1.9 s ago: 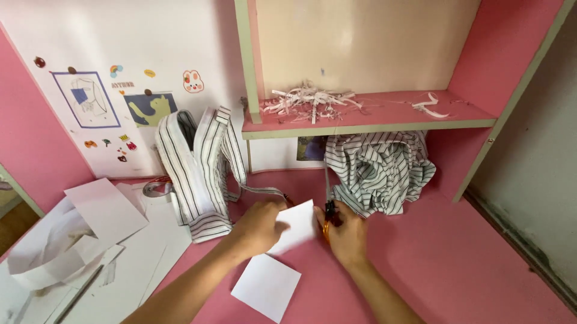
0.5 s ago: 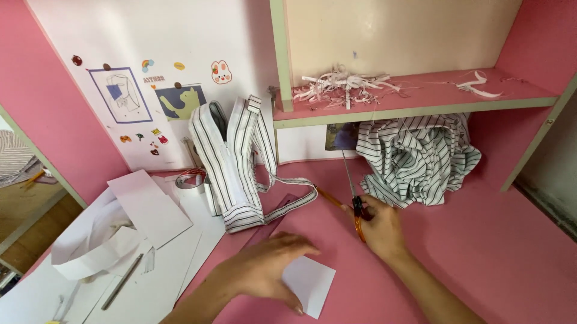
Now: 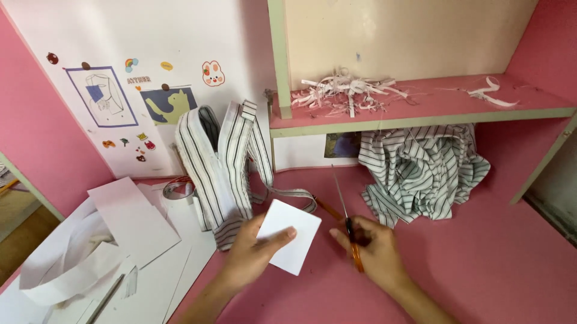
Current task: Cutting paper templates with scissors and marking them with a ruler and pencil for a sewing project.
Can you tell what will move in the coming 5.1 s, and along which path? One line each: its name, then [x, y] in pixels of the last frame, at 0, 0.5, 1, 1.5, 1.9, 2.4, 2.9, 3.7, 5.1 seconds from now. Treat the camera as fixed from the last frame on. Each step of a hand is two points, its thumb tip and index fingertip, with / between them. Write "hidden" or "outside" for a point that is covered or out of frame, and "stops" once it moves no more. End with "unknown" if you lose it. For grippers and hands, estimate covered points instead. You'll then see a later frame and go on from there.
orange-handled scissors: [349, 227] [332, 241] [334, 243] [352, 226] [327, 251] [328, 258] stops
white paper square: [288, 237] [278, 229] [286, 236] [293, 235] [268, 225] stops
left hand: [295, 230]/[296, 227] [284, 224]/[277, 201] [294, 241]/[279, 208] [293, 237]/[290, 219] [277, 223]/[278, 227] [275, 225]/[277, 230] stops
right hand: [332, 232]/[344, 242] [322, 254]/[316, 242] [324, 258]/[323, 259] [328, 243]/[332, 228] [314, 268]/[307, 261] [314, 276]/[311, 266] [313, 274]/[310, 265] [314, 268]/[310, 266] [312, 278]/[312, 270]

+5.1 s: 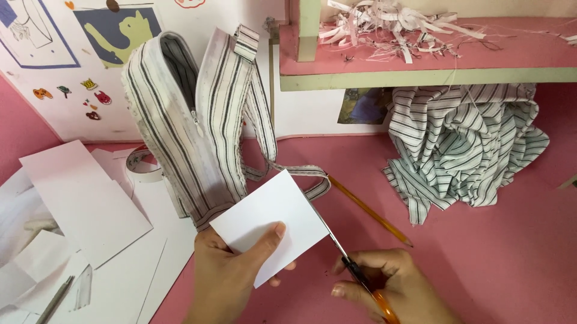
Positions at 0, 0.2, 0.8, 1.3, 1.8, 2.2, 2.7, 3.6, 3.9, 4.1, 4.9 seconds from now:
orange-handled scissors: [353, 267] [359, 267] [353, 266] [352, 264] [351, 262] [387, 227] [403, 218] [415, 231] [362, 288] [424, 242] [463, 191]
white paper square: [270, 228] [274, 231] [286, 240] [286, 240] [285, 239] [299, 247] [334, 241] [353, 212] [304, 257] [314, 226] outside
left hand: [283, 224]/[283, 234] [287, 227]/[286, 229] [300, 237]/[300, 243] [298, 236]/[300, 242] [297, 235]/[299, 243] [317, 258]/[307, 247] [305, 244]/[328, 251] [316, 263]/[302, 216] [303, 262]/[306, 224] [297, 248]/[302, 237] outside/[298, 317]
right hand: [332, 293]/[330, 279] [337, 286]/[329, 278] [329, 283]/[319, 271] [328, 283]/[324, 277] [324, 282]/[338, 287] [361, 244]/[357, 230] [369, 228]/[373, 216] [393, 227]/[404, 213] [355, 290]/[358, 266] [386, 267]/[418, 215] [447, 222]/[471, 182]

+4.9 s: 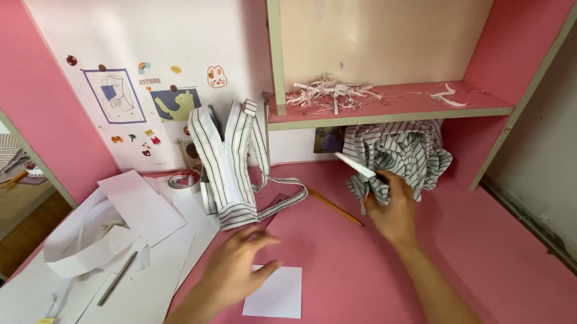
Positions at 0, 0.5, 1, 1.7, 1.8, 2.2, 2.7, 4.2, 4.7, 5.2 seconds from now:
orange-handled scissors: [375, 179] [380, 188] [386, 185] [395, 183] [396, 182] [394, 176] [371, 178] [337, 164] stops
loose striped fabric: [398, 157] [398, 157] [398, 157] [398, 157] [398, 157] [398, 157] [398, 157] [393, 162] [462, 204] [456, 201]
left hand: [282, 262]/[281, 244] [349, 233]/[341, 223] [338, 192]/[340, 182] [348, 218]/[350, 221] [351, 218]/[351, 221] [314, 103]/[322, 89] [303, 116]/[317, 102] [236, 210]/[247, 203] [360, 204]/[367, 187] [349, 191]/[345, 175]
right hand: [370, 198]/[378, 173] [379, 204]/[382, 179] [375, 205]/[381, 182] [378, 202]/[381, 179] [379, 202]/[380, 178] [375, 200]/[382, 181] [363, 206]/[367, 187] [445, 145]/[437, 140] outside [490, 234]/[482, 234]

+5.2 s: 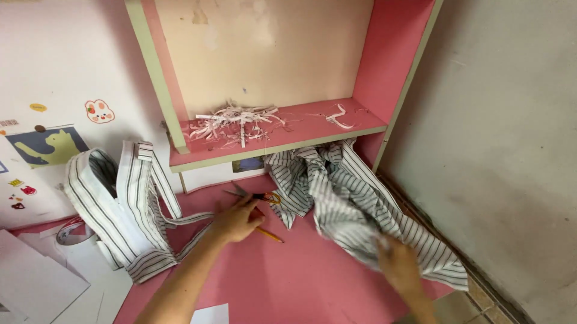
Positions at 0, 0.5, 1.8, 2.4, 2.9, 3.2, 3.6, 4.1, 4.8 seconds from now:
loose striped fabric: [356, 209] [327, 234] [308, 271] [309, 255] [302, 250] [303, 234] [299, 222] [285, 218] [307, 159]
left hand: [266, 218]/[262, 200] [269, 211]/[300, 226] [262, 290]/[261, 265] [242, 231]/[232, 213] [270, 263]/[258, 238] [266, 244]/[264, 221] [254, 216]/[257, 197] outside/[277, 307] [138, 136]/[161, 121]
right hand: [379, 240]/[375, 237] [372, 263]/[335, 248] outside/[307, 320] outside [274, 259]/[261, 241] [274, 240]/[275, 219] [258, 212]/[270, 197] [268, 199]/[277, 194] [452, 108]/[440, 90]

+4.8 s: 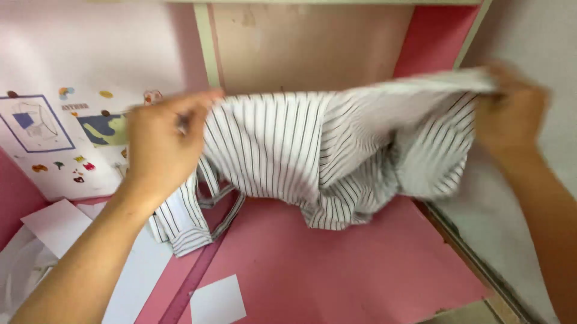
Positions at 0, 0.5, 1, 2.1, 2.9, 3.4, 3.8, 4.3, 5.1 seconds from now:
loose striped fabric: [343, 148] [356, 204] [350, 193] [335, 220] [316, 228] stops
left hand: [205, 116]/[224, 105] [208, 198]/[223, 191] [276, 197]/[279, 187] [309, 222]/[311, 204] [269, 251]/[268, 220] [249, 270]/[231, 282] [259, 295]/[259, 300] [238, 285]/[240, 284] [293, 279]/[285, 248]
right hand: [489, 109]/[478, 91] [444, 177]/[435, 174] [400, 155]/[384, 164] [337, 218]/[337, 202] [327, 205]/[327, 190] [288, 248]/[289, 225] [288, 249]/[291, 225] [294, 257]/[293, 233] [398, 248]/[418, 239]

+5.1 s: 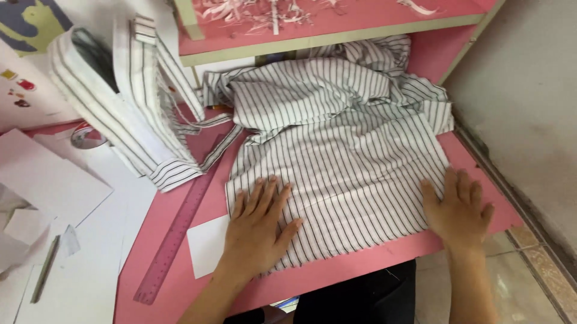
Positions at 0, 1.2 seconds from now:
white paper square: [209, 246] [191, 182]
left hand: [298, 220]/[287, 184] [181, 191]/[175, 172]
right hand: [428, 181]/[452, 169] [337, 199]/[360, 168]

